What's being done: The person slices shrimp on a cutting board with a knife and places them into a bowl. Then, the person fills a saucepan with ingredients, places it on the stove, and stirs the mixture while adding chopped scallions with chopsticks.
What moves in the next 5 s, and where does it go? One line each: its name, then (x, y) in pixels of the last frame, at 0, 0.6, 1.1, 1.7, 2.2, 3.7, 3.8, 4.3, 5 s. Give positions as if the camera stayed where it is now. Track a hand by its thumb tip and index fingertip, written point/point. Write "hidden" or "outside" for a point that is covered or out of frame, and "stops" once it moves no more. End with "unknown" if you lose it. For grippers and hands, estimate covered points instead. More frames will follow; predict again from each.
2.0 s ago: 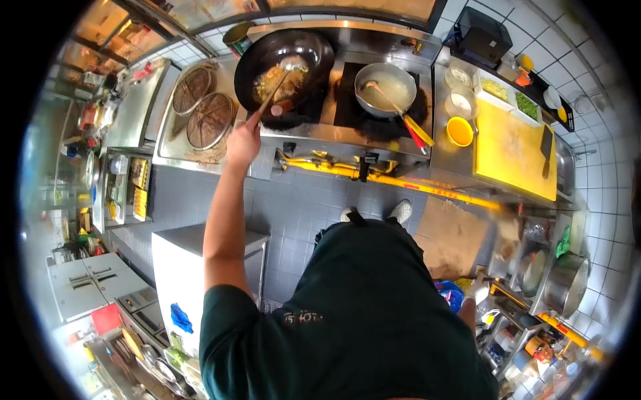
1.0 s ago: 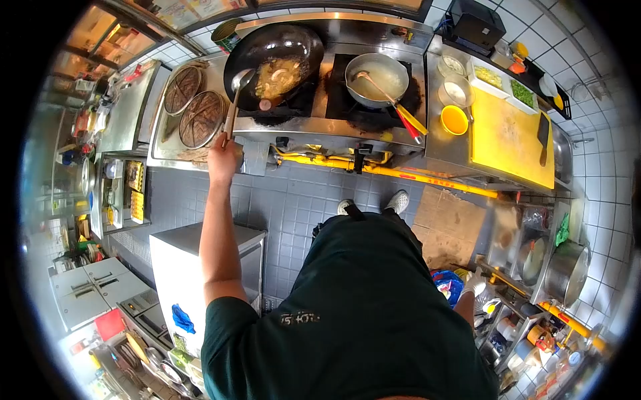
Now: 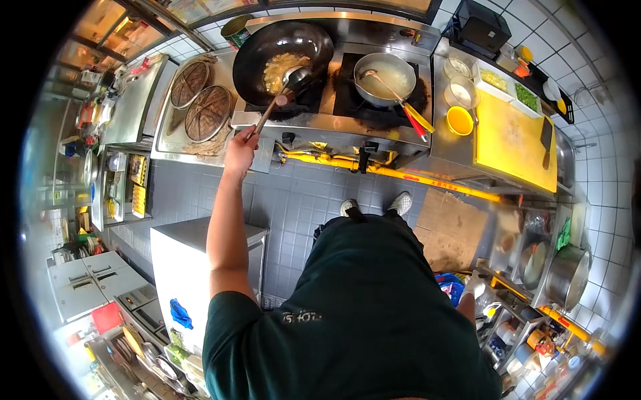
metal wok ladle with wooden handle: (275, 101) (278, 81) (265, 87) (269, 94) stops
small ladle with yellow handle: (399, 98) (399, 98) (399, 98) (399, 98) (399, 98) (410, 94) (437, 96) (510, 94) (517, 94)
pair of dark chopsticks: (473, 273) hidden hidden (530, 189) (534, 155) (542, 146) (542, 140) (537, 114) (531, 104)
left hand: (257, 138)/(256, 129) (256, 113)/(264, 96) (255, 121)/(253, 109) (243, 134)/(225, 127) (412, 126)/(420, 103) (430, 126)/(438, 116) (454, 123)/(465, 113) (514, 116)/(522, 109) (528, 105)/(532, 99)
right hand: (478, 268)/(472, 273) (473, 272)/(469, 279) (473, 269)/(480, 271) (536, 193)/(536, 190) (536, 157)/(536, 154) (545, 147)/(543, 143) (544, 141)/(543, 137) (538, 114)/(536, 111) (533, 105)/(530, 103)

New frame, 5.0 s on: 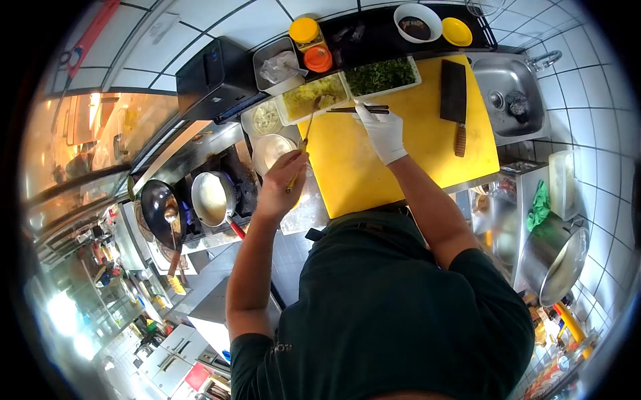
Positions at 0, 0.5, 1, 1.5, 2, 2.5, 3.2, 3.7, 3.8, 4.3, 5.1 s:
small ladle with yellow handle: (306, 137) (295, 135) (285, 137) (262, 156) (208, 235) (220, 242) (393, 113) (398, 107) (398, 108) (398, 109) (374, 92)
pair of dark chopsticks: (358, 109) (360, 107) (363, 106) (398, 118) (428, 114) (449, 109) (446, 102) (442, 92) (442, 92) (444, 87) (462, 96)
scoop of chopped yellow vegetable: hidden (322, 100) (320, 101) (297, 102) (186, 205) (217, 194) (217, 194) (217, 194) (217, 194) hidden hidden
left hand: (304, 170)/(307, 154) (286, 169)/(291, 155) (280, 166)/(283, 153) (235, 188)/(240, 179) (233, 252)/(222, 246) (242, 260)/(233, 252) (392, 162)/(399, 145) (395, 150)/(398, 138) (393, 154)/(396, 142) (391, 144)/(400, 132) (374, 94)/(377, 91)
right hand: (359, 109)/(358, 106) (362, 108)/(360, 102) (363, 107)/(361, 102) (420, 98)/(411, 103) (442, 93)/(428, 94) (452, 95)/(451, 93) (450, 97)/(448, 94) (444, 87)/(444, 85) (444, 87)/(443, 84) (447, 82)/(446, 80) (467, 95)/(464, 88)

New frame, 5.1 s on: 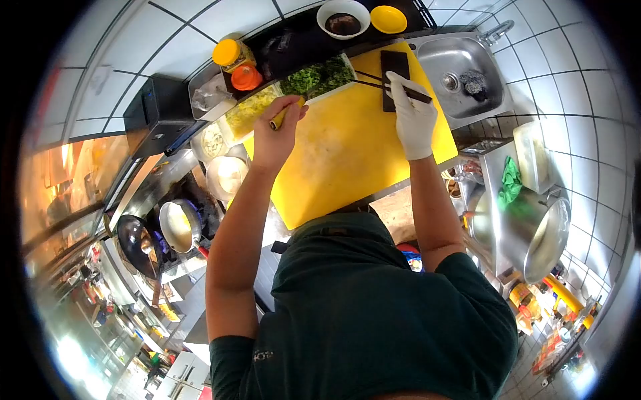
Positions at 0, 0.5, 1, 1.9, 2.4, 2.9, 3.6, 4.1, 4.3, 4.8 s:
small ladle with yellow handle: (301, 100) (296, 100) (280, 98) (273, 101) (267, 105) (265, 107) (260, 119) (219, 181) (185, 231) (181, 268)
pair of dark chopsticks: (391, 86) (367, 77) (356, 74) (362, 71) (378, 71) (376, 68) (387, 79) (381, 89) (379, 97) (252, 166)
scoop of chopped scallions: hidden hidden hidden (304, 84) (300, 85) (299, 86) (295, 93) (249, 136) (195, 179) (168, 250)
left hand: (295, 104)/(300, 100) (285, 101)/(292, 98) (263, 99)/(270, 96) (253, 101)/(259, 98) (243, 109)/(250, 105) (238, 114)/(245, 110) (228, 130)/(238, 124) (191, 209)/(198, 199) (171, 261)/(174, 249) (190, 275)/(184, 271)
right hand: (395, 85)/(392, 78) (366, 77)/(368, 70) (354, 75)/(354, 66) (364, 70)/(362, 63) (373, 68)/(368, 61) (380, 65)/(375, 59) (397, 72)/(389, 69) (393, 85)/(385, 77) (376, 102)/(374, 90) (262, 171)/(256, 155)

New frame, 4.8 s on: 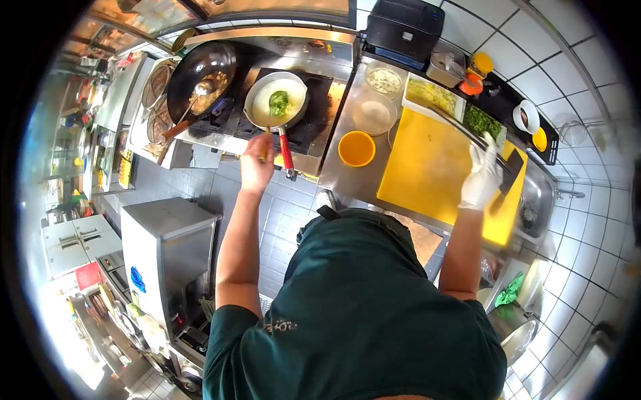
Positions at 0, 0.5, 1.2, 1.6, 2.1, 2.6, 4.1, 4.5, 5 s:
small ladle with yellow handle: (269, 130) (256, 132) (262, 124) (261, 123) (276, 129) (291, 127) (249, 148) (246, 139) (271, 129)
pair of dark chopsticks: (469, 136) (310, 104) (295, 108) (407, 125) (461, 176) (459, 169) stops
scoop of chopped scallions: (279, 102) (267, 107) (279, 97) (277, 94) (294, 95) (303, 94) hidden hidden hidden
left hand: (269, 146)/(269, 136) (258, 165)/(264, 150) (262, 151)/(266, 142) (266, 152)/(269, 140) (281, 148)/(285, 136) (287, 161)/(296, 147) (254, 175)/(253, 159) (254, 165)/(255, 160) (271, 152)/(273, 146)
right hand: (493, 148)/(488, 135) (313, 106)/(312, 98) (295, 105)/(297, 103) (415, 130)/(410, 121) (458, 188)/(455, 175) (436, 142)/(434, 134) (272, 83)/(268, 73) (372, 116)/(383, 97) (449, 204)/(461, 199)

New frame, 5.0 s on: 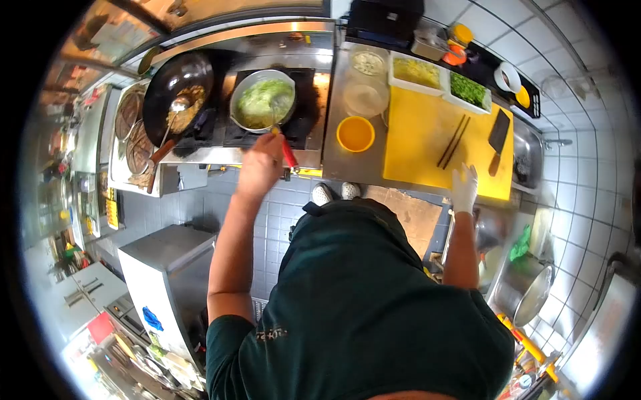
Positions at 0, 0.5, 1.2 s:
left hand: (279, 151)/(280, 144) (288, 152)/(290, 143) (293, 149)/(290, 140)
right hand: (454, 171)/(464, 164) (446, 147)/(458, 147) (443, 165)/(454, 150)

